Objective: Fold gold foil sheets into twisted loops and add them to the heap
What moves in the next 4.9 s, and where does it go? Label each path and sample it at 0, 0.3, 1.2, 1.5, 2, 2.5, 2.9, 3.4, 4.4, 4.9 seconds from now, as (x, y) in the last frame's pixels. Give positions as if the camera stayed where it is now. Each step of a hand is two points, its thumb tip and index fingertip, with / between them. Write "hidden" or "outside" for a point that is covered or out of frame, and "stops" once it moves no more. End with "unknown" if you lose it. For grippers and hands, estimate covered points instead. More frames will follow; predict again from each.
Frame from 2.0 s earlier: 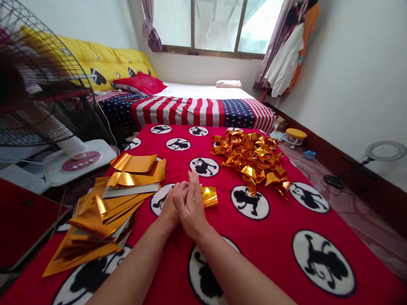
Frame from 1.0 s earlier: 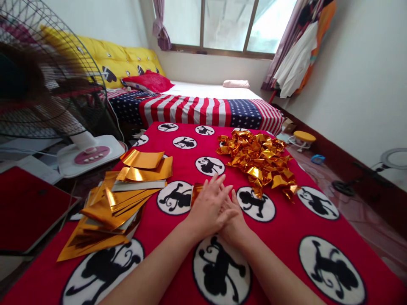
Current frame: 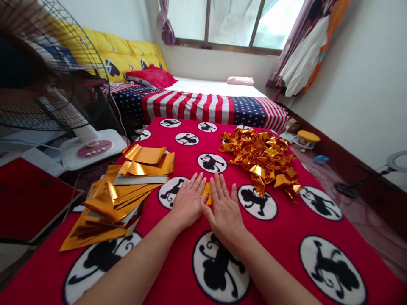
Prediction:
gold foil sheet with white backing: (207, 192) (212, 190) (208, 192) (209, 191) (207, 182) (209, 176) (209, 177) (210, 183) (211, 188) (233, 211)
left hand: (206, 195)/(206, 180) (205, 195)/(206, 180) (216, 201)/(211, 179) (203, 188)/(197, 171) (203, 184)/(198, 168) (195, 180)/(198, 174) (193, 183)/(195, 173) (198, 183)/(204, 178) (201, 181)/(200, 182) (218, 198)/(215, 189)
right hand: (201, 203)/(208, 179) (188, 208)/(201, 181) (209, 207)/(211, 186) (216, 196)/(226, 178) (219, 185)/(219, 179) (222, 184)/(222, 182) (224, 182)/(224, 180) (225, 182)/(224, 179) (226, 182)/(224, 185) (229, 181)/(225, 186)

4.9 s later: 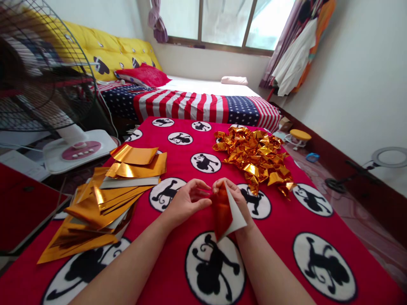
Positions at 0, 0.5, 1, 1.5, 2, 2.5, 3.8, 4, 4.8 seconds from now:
gold foil sheet with white backing: (226, 212) (214, 191) (203, 190) (202, 192) (202, 192) (203, 192) (200, 200) stops
left hand: (212, 200)/(209, 189) (208, 195)/(205, 183) (198, 182)/(197, 180) (196, 182)/(194, 182) (194, 180)/(192, 179) (194, 180)/(192, 179) (190, 188)/(188, 188) (192, 188)/(194, 189) (199, 213)/(197, 192)
right hand: (223, 182)/(218, 186) (230, 176)/(213, 176) (214, 185)/(216, 183) (213, 185)/(214, 182) (218, 182)/(217, 185) (219, 182)/(218, 186) (215, 190)/(216, 194) (215, 190)/(214, 189) (211, 193)/(212, 192)

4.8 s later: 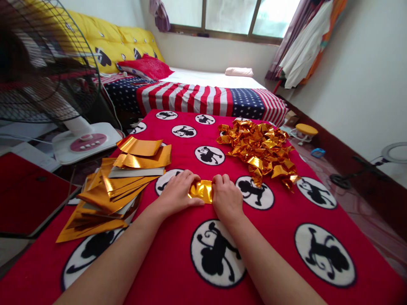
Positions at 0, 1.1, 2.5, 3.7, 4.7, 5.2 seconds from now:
gold foil sheet with white backing: (203, 191) (206, 191) (199, 189) hidden (211, 171) (209, 167)
left hand: (203, 203)/(200, 183) (194, 199)/(201, 183) (235, 211)/(236, 184) unknown
right hand: (215, 184)/(215, 183) (216, 200)/(217, 180) (208, 215)/(211, 188) unknown

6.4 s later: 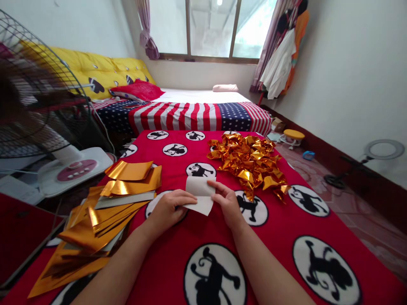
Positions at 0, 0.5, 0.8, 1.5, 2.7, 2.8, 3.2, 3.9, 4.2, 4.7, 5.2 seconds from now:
gold foil sheet with white backing: (199, 196) (199, 195) (193, 192) (193, 196) (195, 187) stops
left hand: (184, 207)/(198, 205) (189, 208)/(196, 207) (189, 207)/(194, 204) (186, 205)/(186, 210) (186, 193)/(186, 195) (184, 190)/(184, 195) (188, 191)/(186, 196) (190, 193)/(189, 196) (190, 195)/(189, 194) stops
right hand: (212, 196)/(207, 182) (221, 200)/(209, 194) (212, 209)/(199, 197) (203, 204)/(203, 207) (203, 196)/(208, 184) (204, 193)/(208, 186) (207, 189)/(211, 200) (205, 192)/(207, 198) (205, 193)/(207, 196) (204, 196)/(205, 194) (205, 194)/(204, 194)

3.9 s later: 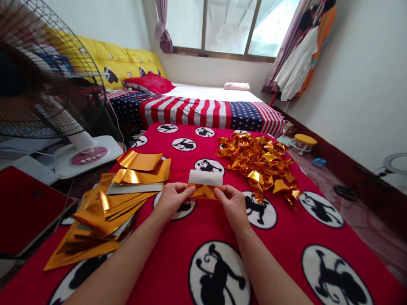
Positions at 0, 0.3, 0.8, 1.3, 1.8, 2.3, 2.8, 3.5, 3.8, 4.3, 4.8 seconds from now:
left hand: (200, 188)/(197, 191) (199, 190)/(198, 189) (198, 189)/(197, 188) (197, 188)/(196, 186) (197, 188)/(196, 186) (195, 190)/(196, 188) (193, 193)/(192, 194) (192, 194)/(194, 191) (195, 196)/(199, 197) (195, 198)/(199, 197) (197, 199)/(199, 197)
right hand: (215, 189)/(216, 195) (214, 190)/(216, 193) (213, 192)/(214, 191) (214, 191)/(213, 191) (214, 190)/(213, 191) (216, 192)/(217, 199) (217, 195)/(218, 200) (217, 195)/(218, 193) (214, 195)/(210, 197) (207, 195)/(211, 196) (220, 200)/(218, 198)

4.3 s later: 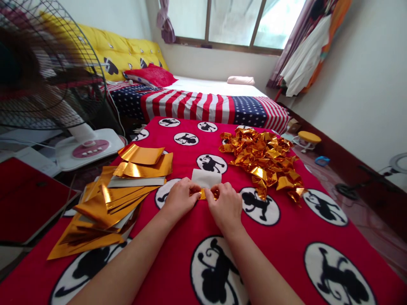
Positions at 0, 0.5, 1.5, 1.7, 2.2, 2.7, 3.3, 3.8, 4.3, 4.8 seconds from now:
left hand: (198, 193)/(201, 192) (199, 194)/(202, 192) (232, 217)/(232, 190) (239, 228)/(238, 193) (217, 215)/(210, 186) (205, 209)/(206, 185) (212, 209)/(206, 184) (227, 217)/(224, 188) (201, 195)/(201, 177) (201, 195)/(200, 178)
right hand: (210, 190)/(213, 192) (222, 195)/(220, 193) (207, 214)/(209, 192) (205, 214)/(205, 194) (210, 214)/(213, 191) (185, 209)/(197, 181) (200, 218)/(214, 191) (207, 218)/(211, 190) (190, 217)/(205, 184) (205, 219)/(216, 190)

